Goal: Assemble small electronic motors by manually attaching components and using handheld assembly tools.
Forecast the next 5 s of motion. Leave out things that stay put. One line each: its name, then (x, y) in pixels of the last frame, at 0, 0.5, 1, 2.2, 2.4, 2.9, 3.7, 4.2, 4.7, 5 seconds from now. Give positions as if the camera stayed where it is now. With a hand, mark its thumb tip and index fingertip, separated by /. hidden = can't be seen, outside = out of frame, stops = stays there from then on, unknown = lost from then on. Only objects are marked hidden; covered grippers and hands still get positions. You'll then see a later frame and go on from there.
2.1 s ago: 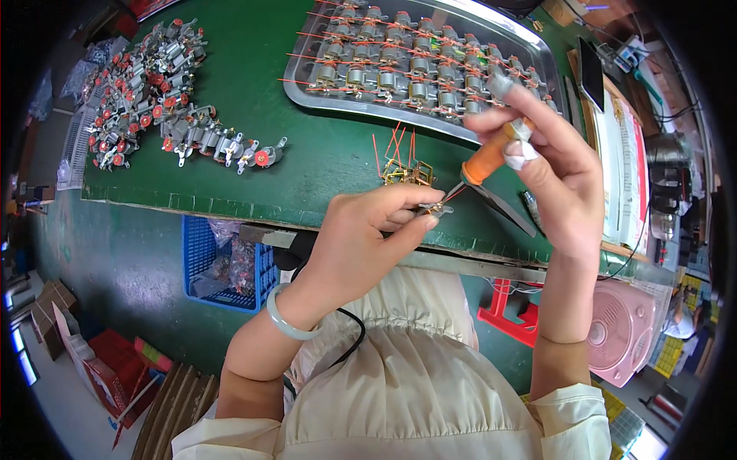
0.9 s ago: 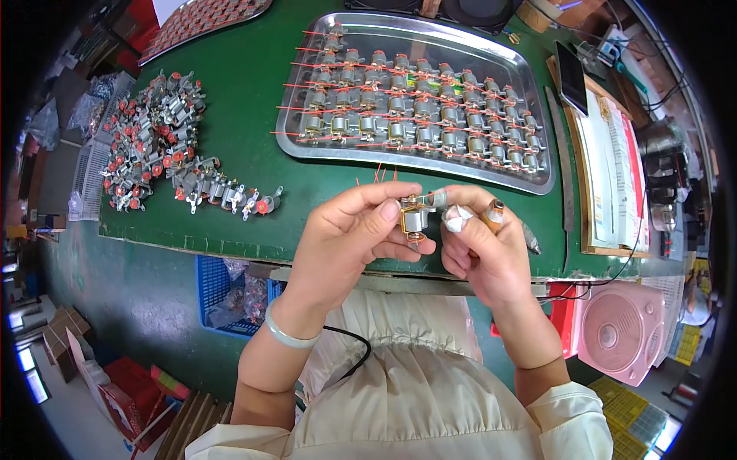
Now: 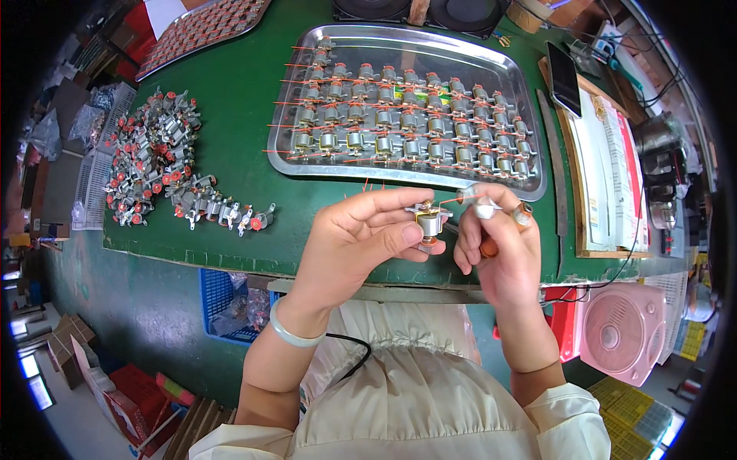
orange-handled screwdriver: (502, 235) (483, 258) (461, 241) (474, 228) (474, 234) (477, 224) (516, 246) (512, 245) (509, 237) (510, 229)
metal tweezers: (465, 244) (465, 244) hidden hidden hidden hidden (475, 228) (462, 230) (461, 231) (468, 240)
small motor with brass frame and red wire: (428, 222) (409, 184) (395, 174) (421, 202) (424, 199) (428, 201) (403, 200) (413, 202) (422, 204) (415, 199)
left hand: (418, 228)/(425, 192) (392, 193)/(399, 161) (381, 182)/(384, 151) (394, 203)/(398, 186) (401, 204)/(402, 187) (403, 209)/(402, 194) (365, 211)/(377, 199) (378, 202)/(393, 192) (384, 197)/(397, 197) unknown
right hand: (486, 202)/(470, 196) (471, 265)/(481, 226) (455, 249)/(459, 217) (435, 227)/(434, 209) (431, 229)/(434, 210) (442, 227)/(431, 213) (470, 245)/(481, 202) (469, 253)/(453, 220) (468, 245)/(448, 218) (474, 241)/(448, 228)

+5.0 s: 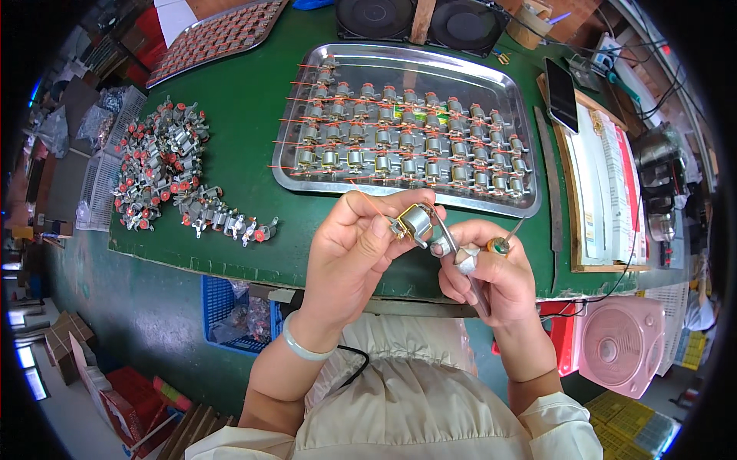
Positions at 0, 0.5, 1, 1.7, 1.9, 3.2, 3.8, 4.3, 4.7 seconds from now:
orange-handled screwdriver: (499, 245) (508, 267) (476, 285) (492, 279) (500, 259) (539, 131) (529, 132) (530, 133) (468, 176)
metal tweezers: (458, 255) (467, 237) (441, 243) (445, 248) (444, 249) (465, 265) stops
small motor with brass frame and red wire: (407, 216) (398, 208) (409, 212) (416, 213) (420, 213) (523, 121) (514, 128) (513, 127) (506, 125)
small silver motor with red cap: (265, 231) (265, 231) (265, 231) (265, 231) (265, 231) (265, 231) (265, 231) (265, 231) (283, 219)
row of small motors stuck together: (220, 219) (220, 219) (220, 219) (220, 219) (220, 219) (220, 219) (220, 219) (228, 217) (250, 217)
right hand: (464, 256)/(440, 243) (466, 258)/(462, 228) (456, 268)/(449, 234) (455, 268)/(450, 241) (460, 265)/(449, 244) (544, 136)/(536, 123) (533, 136)/(525, 126) (533, 138)/(529, 130) (443, 185)/(428, 155)

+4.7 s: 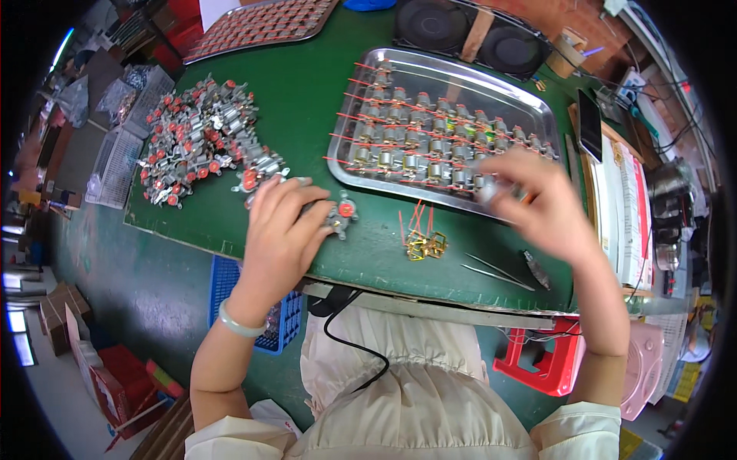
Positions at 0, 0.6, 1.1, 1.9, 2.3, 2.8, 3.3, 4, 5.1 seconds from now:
orange-handled screwdriver: (518, 193) (386, 244) (435, 231) (432, 265) (498, 235) (484, 251) (494, 235) (501, 231) (454, 258)
small silver motor with red cap: (343, 210) (340, 231) (345, 230) (396, 240) (380, 235) (397, 247) (438, 246) (449, 240) (400, 195)
brass frame with red wire: hidden hidden hidden hidden hidden (451, 237) (441, 235) (447, 230) (400, 196)
row of small motors stuck together: (302, 205) (305, 194) stops
left hand: (325, 229)/(326, 206) (336, 238)/(337, 213) (363, 243)/(360, 203) (386, 241)/(388, 217) (381, 235)/(364, 201) (377, 235)/(381, 222) (429, 240)/(426, 225) (436, 233)/(433, 221) (382, 202)/(385, 170)
right hand: (495, 199)/(485, 169) (372, 250)/(371, 230) (384, 225)/(386, 217) (429, 248)/(423, 233) (466, 236)/(464, 210) (464, 255)/(463, 204) (458, 238)/(455, 198) (463, 238)/(462, 193) (448, 272)/(456, 235)

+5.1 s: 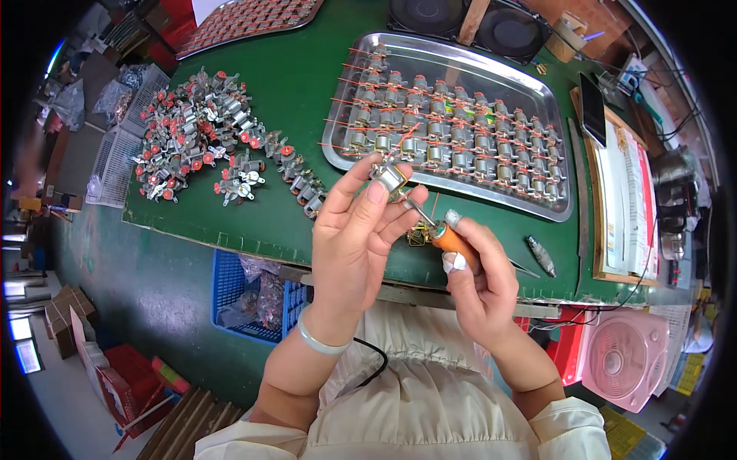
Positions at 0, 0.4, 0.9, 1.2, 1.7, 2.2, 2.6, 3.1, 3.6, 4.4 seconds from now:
orange-handled screwdriver: (453, 244) (444, 239) (431, 241) (426, 242) (431, 241) (419, 245) (421, 254) (435, 261) (434, 204) (418, 196)
small silver motor with red cap: (390, 178) (378, 183) (363, 189) (352, 188) (353, 189) (351, 199) (349, 199) (359, 207) (388, 245) (393, 244)
brass frame with red wire: (394, 181) (382, 185) (367, 190) (355, 189) (356, 190) (354, 200) (352, 200) (363, 208) (390, 243) (393, 242)
right hand: (448, 259)/(454, 220) (445, 254)/(448, 219) (454, 236)/(429, 233) (448, 238)/(437, 272) (439, 242)/(432, 243) (457, 246)/(444, 240) (434, 239)/(417, 262) (445, 240)/(432, 247) (435, 223)/(449, 140) (420, 209)/(423, 140)

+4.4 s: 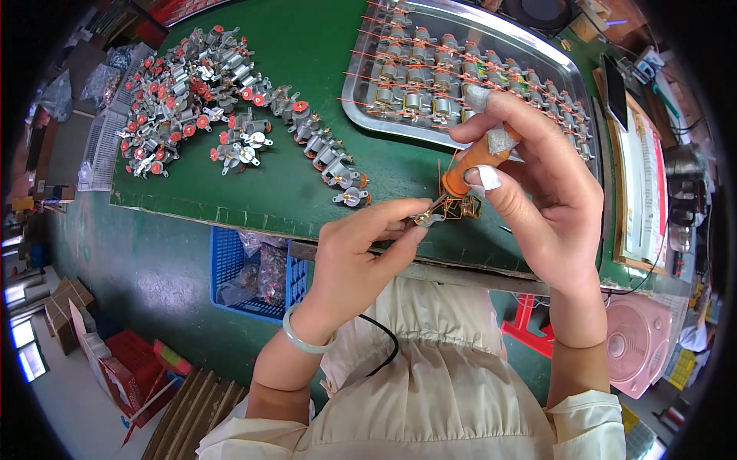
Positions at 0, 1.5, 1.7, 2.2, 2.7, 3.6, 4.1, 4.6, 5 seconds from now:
orange-handled screwdriver: (474, 163) (463, 164) (463, 162) (530, 195) (535, 204) (533, 227) (521, 240) (533, 221) (533, 213)
small silver motor with red cap: (425, 217) (425, 217) (423, 216) (422, 210) (457, 220) (479, 192) (487, 187) (478, 180) (483, 177)
brass frame with red wire: (425, 215) (425, 216) (423, 215) (423, 207) (451, 217) (480, 195) (487, 191) (478, 184) (482, 181)
left hand: (418, 232)/(422, 202) (419, 232)/(419, 202) (418, 229)/(420, 203) (416, 229)/(416, 194) (427, 201)/(449, 182) (458, 195)/(455, 176) (471, 194)/(463, 180) (461, 185)/(456, 172) (466, 185)/(460, 172)
right hand: (475, 179)/(482, 99) (469, 151)/(467, 75) (473, 167)/(465, 112) (531, 162)/(532, 165) (498, 198)/(487, 185) (480, 226)/(480, 204) (487, 213)/(495, 185) (488, 215)/(475, 191) (492, 204)/(478, 187)

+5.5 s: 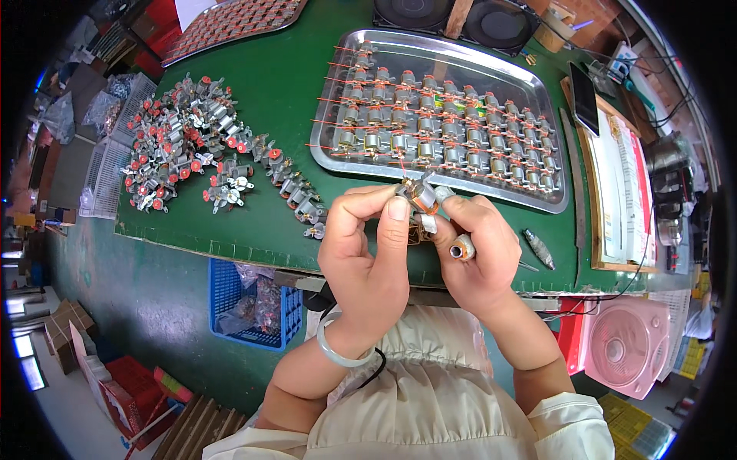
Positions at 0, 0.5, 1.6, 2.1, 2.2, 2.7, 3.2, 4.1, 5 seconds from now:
orange-handled screwdriver: (462, 248) (491, 230) (502, 271) (494, 289) (505, 274) (517, 257) (447, 214) (400, 57) (325, 235)
metal tweezers: (529, 267) hidden (459, 231) (455, 237) (450, 242) (484, 229) (486, 229) (492, 228) hidden
small silver motor with red cap: (420, 195) (427, 202) (431, 192) (430, 197) (429, 201) (425, 192) (395, 173) (384, 60) (364, 65)
brass frame with red wire: (417, 197) (422, 201) (425, 196) (424, 199) (422, 203) (418, 195) (389, 177) (383, 65) (365, 73)
left hand: (401, 205)/(394, 197) (401, 210)/(402, 199) (426, 222)/(411, 198) (420, 226)/(406, 206) (417, 229)/(406, 205) (418, 225)/(403, 193) (396, 213)/(370, 172) (296, 216)/(290, 193) (310, 227)/(310, 210)
right hand: (428, 218)/(445, 204) (445, 232)/(446, 208) (481, 259)/(474, 231) (471, 261)/(468, 240) (473, 262)/(467, 243) (501, 254)/(495, 230) (435, 208)/(427, 179) (404, 64)/(400, 56) (333, 240)/(340, 216)

